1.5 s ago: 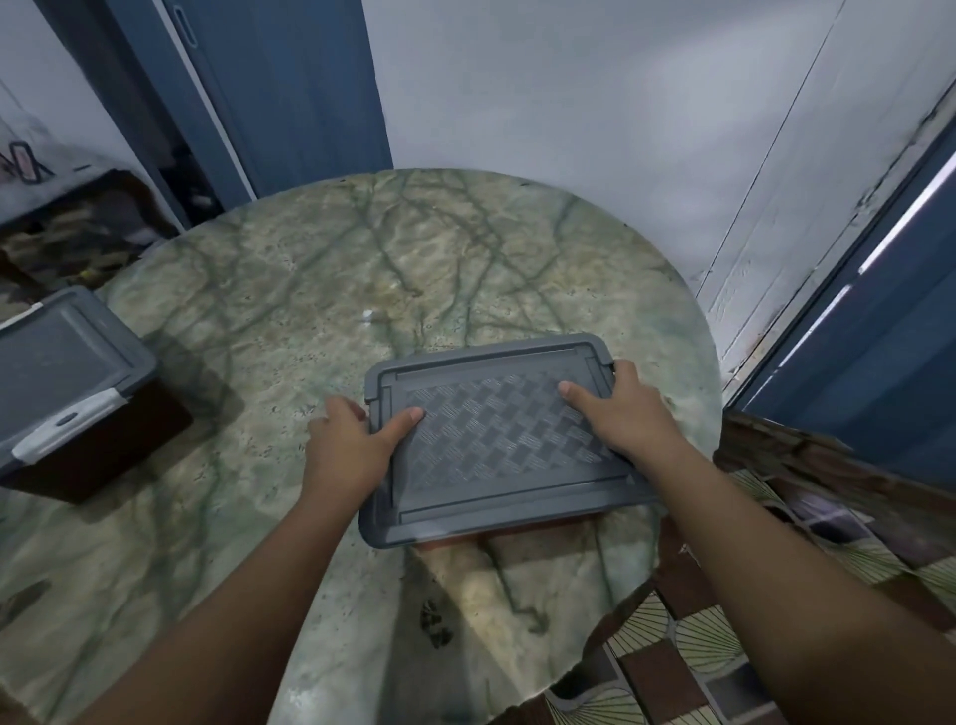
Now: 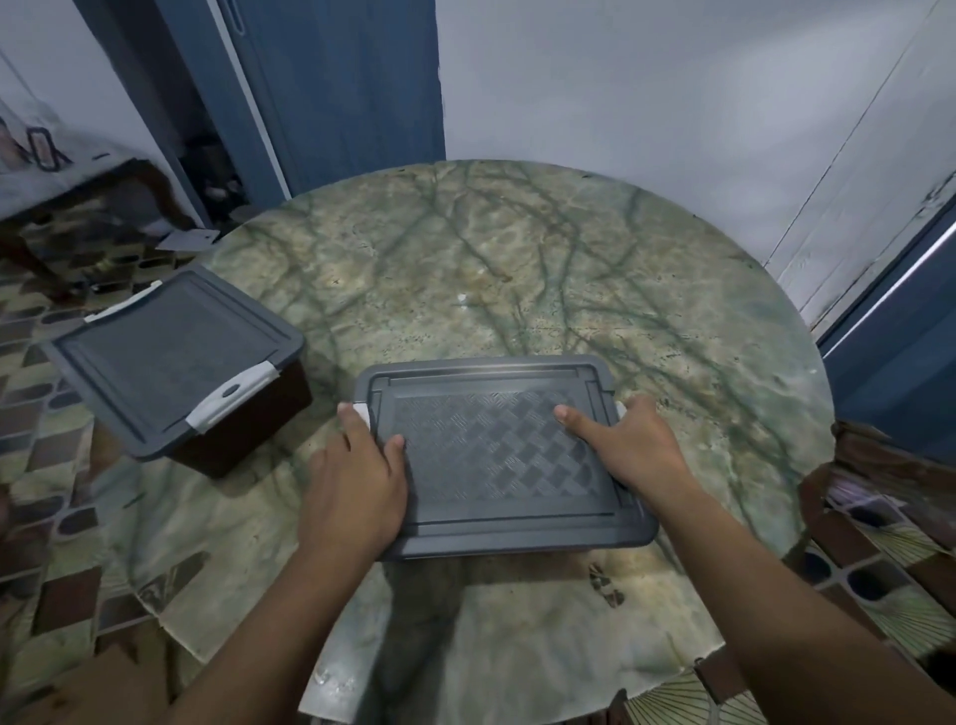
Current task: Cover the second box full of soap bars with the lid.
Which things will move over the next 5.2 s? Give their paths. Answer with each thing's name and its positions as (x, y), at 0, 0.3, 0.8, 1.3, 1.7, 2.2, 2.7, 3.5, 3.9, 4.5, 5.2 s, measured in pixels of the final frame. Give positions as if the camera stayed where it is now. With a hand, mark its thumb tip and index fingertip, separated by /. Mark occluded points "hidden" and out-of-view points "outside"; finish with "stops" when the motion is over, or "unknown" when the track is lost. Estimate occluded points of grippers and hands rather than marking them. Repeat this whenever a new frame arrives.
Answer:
brown storage box with gray lid: (497, 456) (492, 455) (495, 454) (485, 462) (511, 450) (535, 432) (549, 368) (552, 255) (552, 252) (559, 256) (559, 256)
brown storage box with gray lid: (184, 369) (184, 369) (184, 369) (184, 369) (184, 369) (184, 369) (184, 369) (184, 369) (184, 369) (184, 369) (215, 375)
left hand: (397, 431)/(339, 405) (415, 428)/(339, 400) (419, 431)/(341, 401) (492, 365)/(446, 382) (467, 363)/(427, 405) (452, 391)/(442, 427) (475, 332)/(468, 362) (495, 228)/(489, 260) (494, 224)/(482, 250) (334, 257)/(320, 260) (140, 367)/(92, 397)
right hand: (559, 403)/(624, 399) (564, 413)/(622, 381) (585, 405)/(589, 422) (583, 402)/(599, 420) (613, 379)/(672, 371) (616, 418)/(619, 444) (619, 347)/(619, 372) (606, 233)/(606, 253) (604, 236)/(616, 255) (422, 264)/(424, 262) (259, 312)/(278, 329)

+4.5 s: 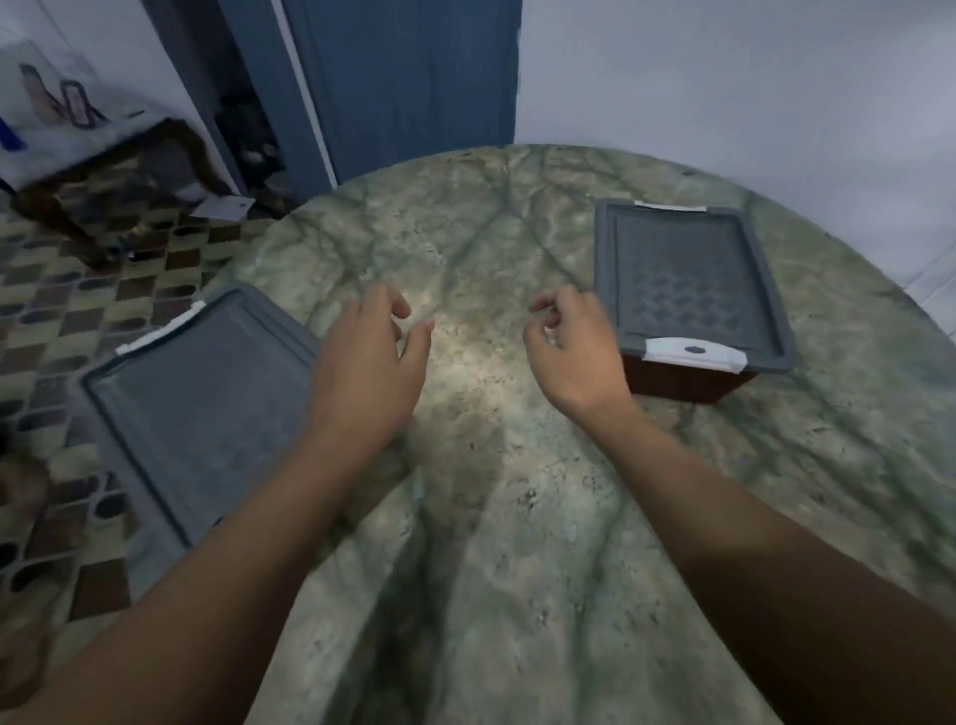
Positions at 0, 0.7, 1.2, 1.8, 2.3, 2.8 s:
brown storage box with gray lid: (217, 419) (261, 413) (286, 399) (446, 356) (471, 301) (483, 276)
left hand: (428, 313)/(407, 313) (177, 432)/(119, 464) (207, 412)/(167, 435) (392, 339)/(357, 343) (431, 273)/(403, 278) (448, 246)/(418, 251)
right hand: (532, 317)/(532, 311) (321, 363)/(340, 379) (359, 370)/(373, 391) (518, 376)/(519, 392) (538, 312)/(543, 330) (545, 283)/(547, 300)

